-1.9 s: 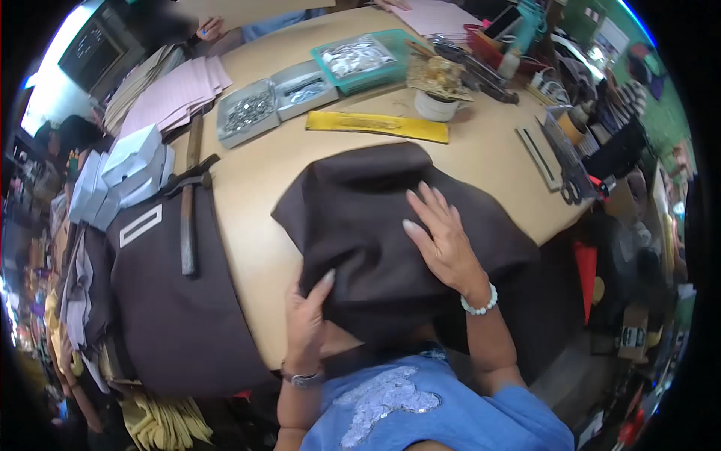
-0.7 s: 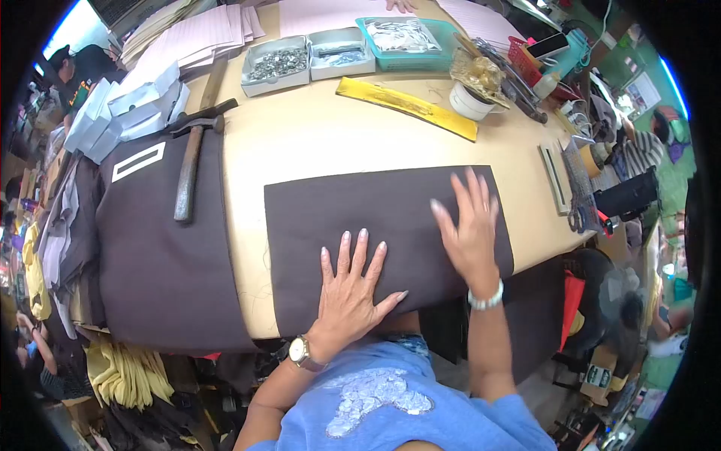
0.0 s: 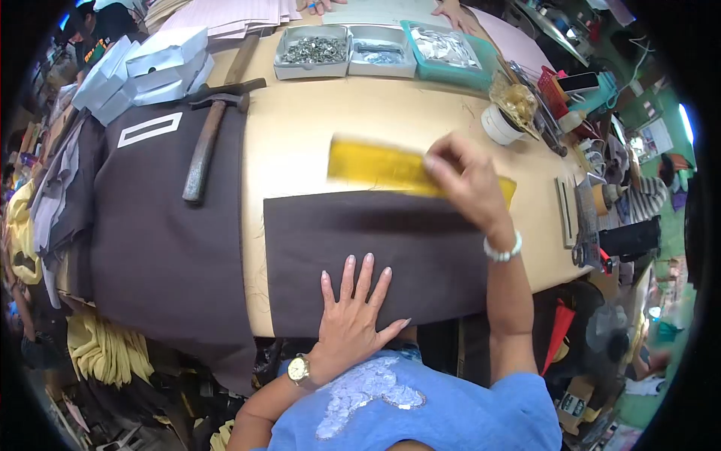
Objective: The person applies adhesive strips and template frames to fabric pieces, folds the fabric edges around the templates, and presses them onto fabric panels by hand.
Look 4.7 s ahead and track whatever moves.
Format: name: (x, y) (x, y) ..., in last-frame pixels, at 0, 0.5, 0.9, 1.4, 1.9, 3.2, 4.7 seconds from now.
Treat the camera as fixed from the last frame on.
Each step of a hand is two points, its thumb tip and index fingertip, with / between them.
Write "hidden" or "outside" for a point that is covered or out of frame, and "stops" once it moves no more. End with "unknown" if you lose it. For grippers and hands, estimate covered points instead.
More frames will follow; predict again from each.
yellow template strip: (417, 171) (402, 230) (393, 212) stops
left hand: (402, 323)/(386, 272) (340, 272)/(322, 233) (330, 260)/(318, 230) (330, 260)/(318, 226) (329, 259)/(318, 226) (333, 260)/(319, 230) (332, 241)/(348, 209)
right hand: (429, 162)/(432, 159) (480, 242)/(495, 228) (469, 240)/(478, 221) (465, 240)/(473, 219) (464, 241)/(474, 220) (460, 242)/(470, 220) (564, 235)/(567, 229)

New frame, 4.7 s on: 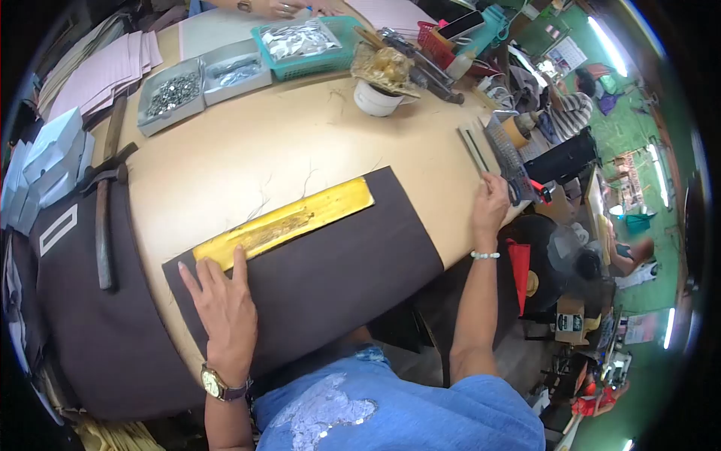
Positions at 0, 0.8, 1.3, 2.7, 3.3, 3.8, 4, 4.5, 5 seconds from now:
white slotted rectangular frame: (474, 153) (477, 157) (481, 157) (361, 217) (291, 258) stops
left hand: (231, 283)/(233, 247) (231, 280)/(234, 246) (231, 280)/(233, 247) (225, 254)/(231, 247) (233, 276)/(230, 246) stops
right hand: (482, 183)/(484, 175) (489, 185)/(493, 181) (488, 187)/(493, 183) (415, 201)/(425, 166) (334, 223)/(339, 197) (332, 224)/(337, 198) (332, 224)/(337, 199) (349, 230)/(358, 201) (349, 234)/(359, 203)

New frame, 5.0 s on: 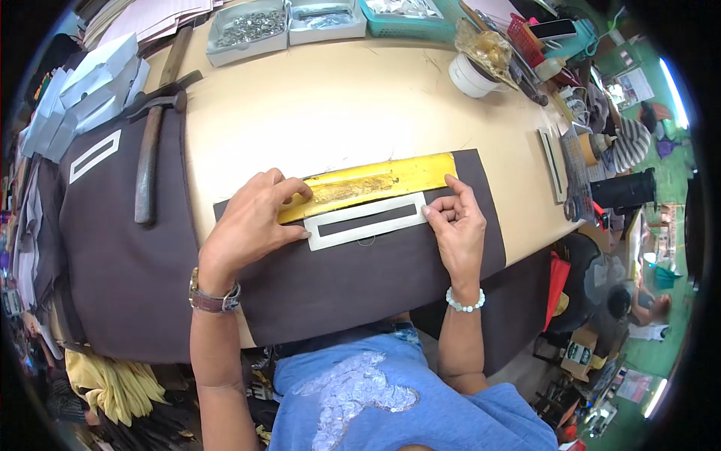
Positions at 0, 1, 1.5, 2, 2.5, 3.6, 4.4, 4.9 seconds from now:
dark brown fabric panel: (363, 246) (363, 246) (363, 246) (363, 246) (363, 246) (173, 348) (141, 255) (144, 240)
yellow template strip: (358, 185) (358, 185) (358, 185) (358, 185) (362, 180) (365, 74) stops
white slotted rectangular frame: (366, 221) (365, 221) (365, 221) (365, 221) (365, 221) (118, 394) (76, 174) (84, 163)
left hand: (301, 234)/(303, 197) (298, 267)/(317, 238) (302, 266)/(318, 238) (302, 265)/(314, 240) (278, 279)/(263, 247) unknown
right hand: (430, 209)/(446, 180) (371, 262)/(365, 225) (387, 237)/(383, 201) (418, 227)/(416, 193) (433, 181)/(436, 154) (235, 266)/(248, 273) (136, 167)/(139, 138) (155, 140)/(163, 116)

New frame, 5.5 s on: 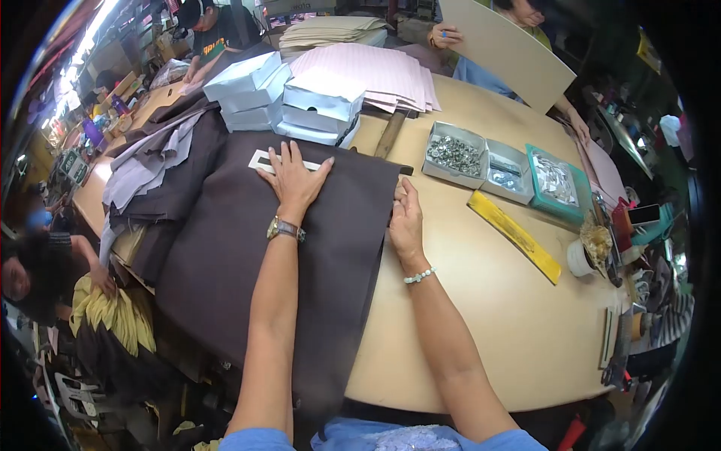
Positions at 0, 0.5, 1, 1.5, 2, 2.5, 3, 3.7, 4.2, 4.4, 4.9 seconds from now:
dark brown fabric panel: hidden hidden hidden hidden (533, 440) (533, 440) (531, 448) (527, 341) (485, 363) (473, 364) (466, 375)
claw hammer: hidden hidden (411, 218) (343, 213) (364, 212) stops
left hand: (330, 162)/(290, 144) (331, 163)/(292, 144) (333, 167)/(292, 146) (334, 165)/(292, 145) (328, 160)/(297, 148) (287, 155)/(297, 140) (297, 148)/(299, 125) (490, 363)/(485, 337) (492, 392)/(506, 351) (490, 401)/(496, 361) (488, 415)/(500, 375)
right hand: (393, 202)/(399, 180) (374, 195)/(406, 160) (416, 189)/(441, 177) (352, 178)/(363, 153) (406, 308)/(422, 271) (549, 408)/(561, 409) (558, 431)/(550, 427) (530, 353)/(549, 333) (521, 356)/(546, 338) (531, 322)/(548, 304) (527, 245)/(534, 240)

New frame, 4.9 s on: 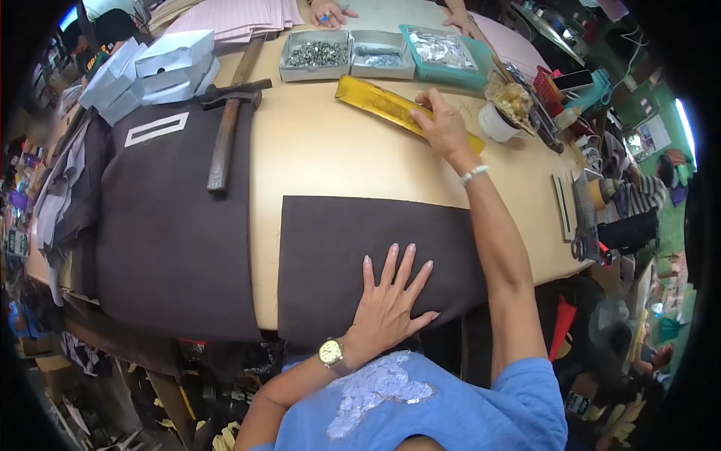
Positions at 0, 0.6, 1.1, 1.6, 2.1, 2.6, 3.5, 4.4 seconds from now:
yellow template strip: (408, 113) (404, 237) (400, 229) (401, 229) (397, 227) stops
left hand: (433, 315)/(428, 264) (366, 283)/(336, 234) (329, 268)/(296, 221) (348, 251)/(320, 209) (329, 258)/(318, 224) (328, 259)/(319, 234) stops
right hand: (412, 112)/(422, 106) (468, 248)/(491, 222) (472, 241)/(498, 219) (493, 237)/(504, 222) (488, 236)/(497, 223) (475, 237)/(479, 225) stops

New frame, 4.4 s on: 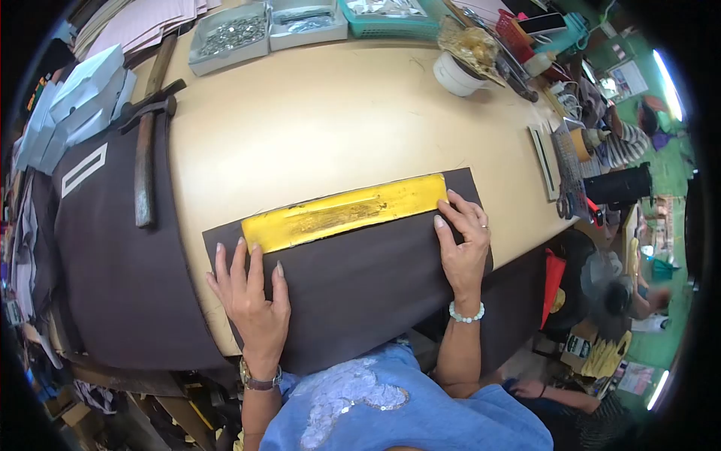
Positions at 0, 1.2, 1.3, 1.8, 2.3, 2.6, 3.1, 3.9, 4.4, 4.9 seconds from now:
white slotted rectangular frame: (544, 162) (544, 162) (544, 162) (544, 162) (544, 162) (545, 162) (577, 166) (352, 254) stops
left hand: (272, 272)/(256, 245) (274, 271)/(258, 248) (273, 270)/(259, 245) (274, 276)/(290, 229) (276, 275)/(291, 230) (275, 269)/(292, 229) (275, 260)/(296, 231) (283, 251)/(287, 229) (287, 257)/(285, 228) (290, 262)/(288, 229)
right hand: (439, 220)/(442, 204) (438, 219)/(441, 202) (437, 218)/(440, 202) (481, 192)/(481, 182) (550, 197)/(555, 190) (552, 195)/(560, 186) (583, 192)/(590, 184) (414, 236)/(427, 200) (415, 231)/(431, 202) (419, 231)/(435, 205)

